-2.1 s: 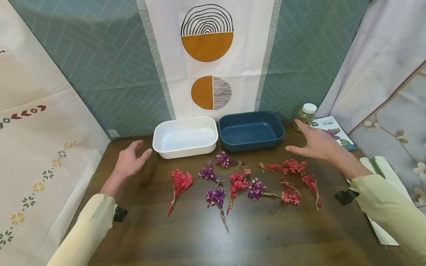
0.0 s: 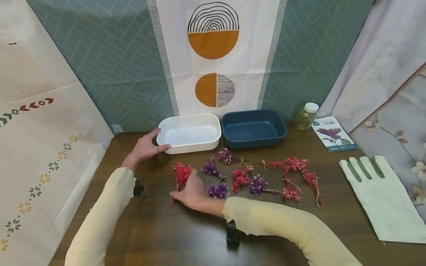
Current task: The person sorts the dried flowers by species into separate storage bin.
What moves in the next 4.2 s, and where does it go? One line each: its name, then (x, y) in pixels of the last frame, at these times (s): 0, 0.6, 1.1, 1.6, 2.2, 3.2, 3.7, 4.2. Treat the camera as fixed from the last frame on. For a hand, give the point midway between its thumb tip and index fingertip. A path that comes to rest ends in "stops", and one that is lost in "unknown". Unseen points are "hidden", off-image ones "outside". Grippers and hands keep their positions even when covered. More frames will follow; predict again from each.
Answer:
red dried flower bunch: (181, 175) (179, 174) (178, 172) (175, 174) (180, 169) (182, 132) (179, 124) (181, 128)
right hand: (179, 180) (177, 180) (180, 180) (179, 180) (184, 174) (187, 139) (183, 127) (182, 129)

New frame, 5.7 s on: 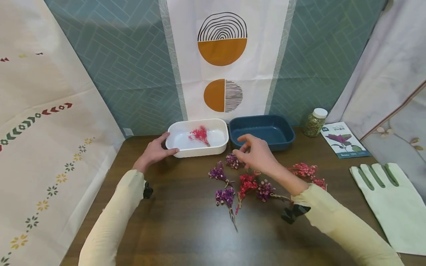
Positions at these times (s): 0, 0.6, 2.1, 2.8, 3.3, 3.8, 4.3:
red dried flower bunch: (247, 183) (247, 183) (244, 182) (243, 181) (242, 179) (239, 170) (228, 153)
right hand: (234, 146) (246, 194) (243, 190) (242, 190) (241, 189) (239, 183) (229, 163)

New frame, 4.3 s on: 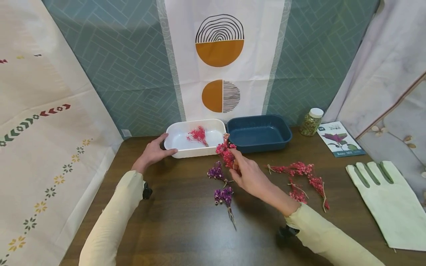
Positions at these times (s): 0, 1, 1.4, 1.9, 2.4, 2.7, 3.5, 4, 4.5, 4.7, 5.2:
red dried flower bunch: (226, 152) (197, 135) (189, 138) (192, 141) stops
right hand: (227, 162) (198, 137) (192, 138) (196, 137) (220, 131) (239, 135) (285, 167) (291, 183) stops

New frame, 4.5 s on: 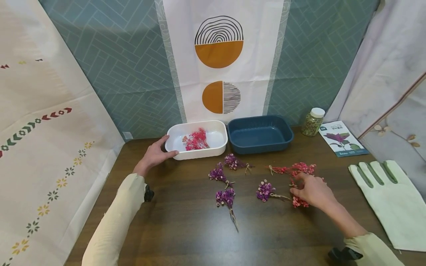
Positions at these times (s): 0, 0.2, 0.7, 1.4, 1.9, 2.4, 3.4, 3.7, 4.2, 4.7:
red dried flower bunch: (300, 201) (300, 202) (303, 203) (302, 199) (289, 180) (252, 155) (206, 142) stops
right hand: (291, 186) (292, 187) (292, 187) (290, 182) (274, 164) (238, 143) (203, 132) (207, 128) (247, 141) (274, 165)

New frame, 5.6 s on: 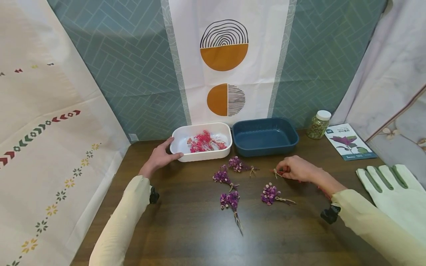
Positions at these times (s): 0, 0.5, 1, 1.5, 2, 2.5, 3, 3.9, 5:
red dried flower bunch: (286, 174) (285, 172) (276, 164) (256, 152) (229, 142) (211, 141) (209, 145) (214, 144) (214, 144)
right hand: (278, 175) (278, 173) (267, 164) (246, 151) (225, 142) (208, 140) (199, 141) (214, 132) (293, 157)

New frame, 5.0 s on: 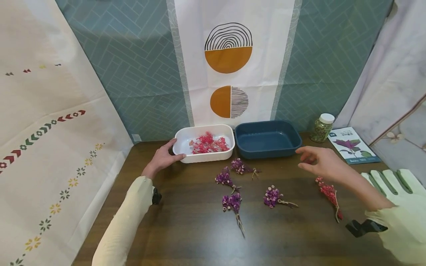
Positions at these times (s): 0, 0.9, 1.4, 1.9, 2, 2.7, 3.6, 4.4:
red dried flower bunch: (328, 191) (328, 191) (329, 192) (329, 192) (329, 192) (319, 179) (270, 149) (226, 133)
right hand: (296, 160) (337, 194) (332, 195) (332, 196) (332, 196) (321, 184) (273, 152) (228, 136)

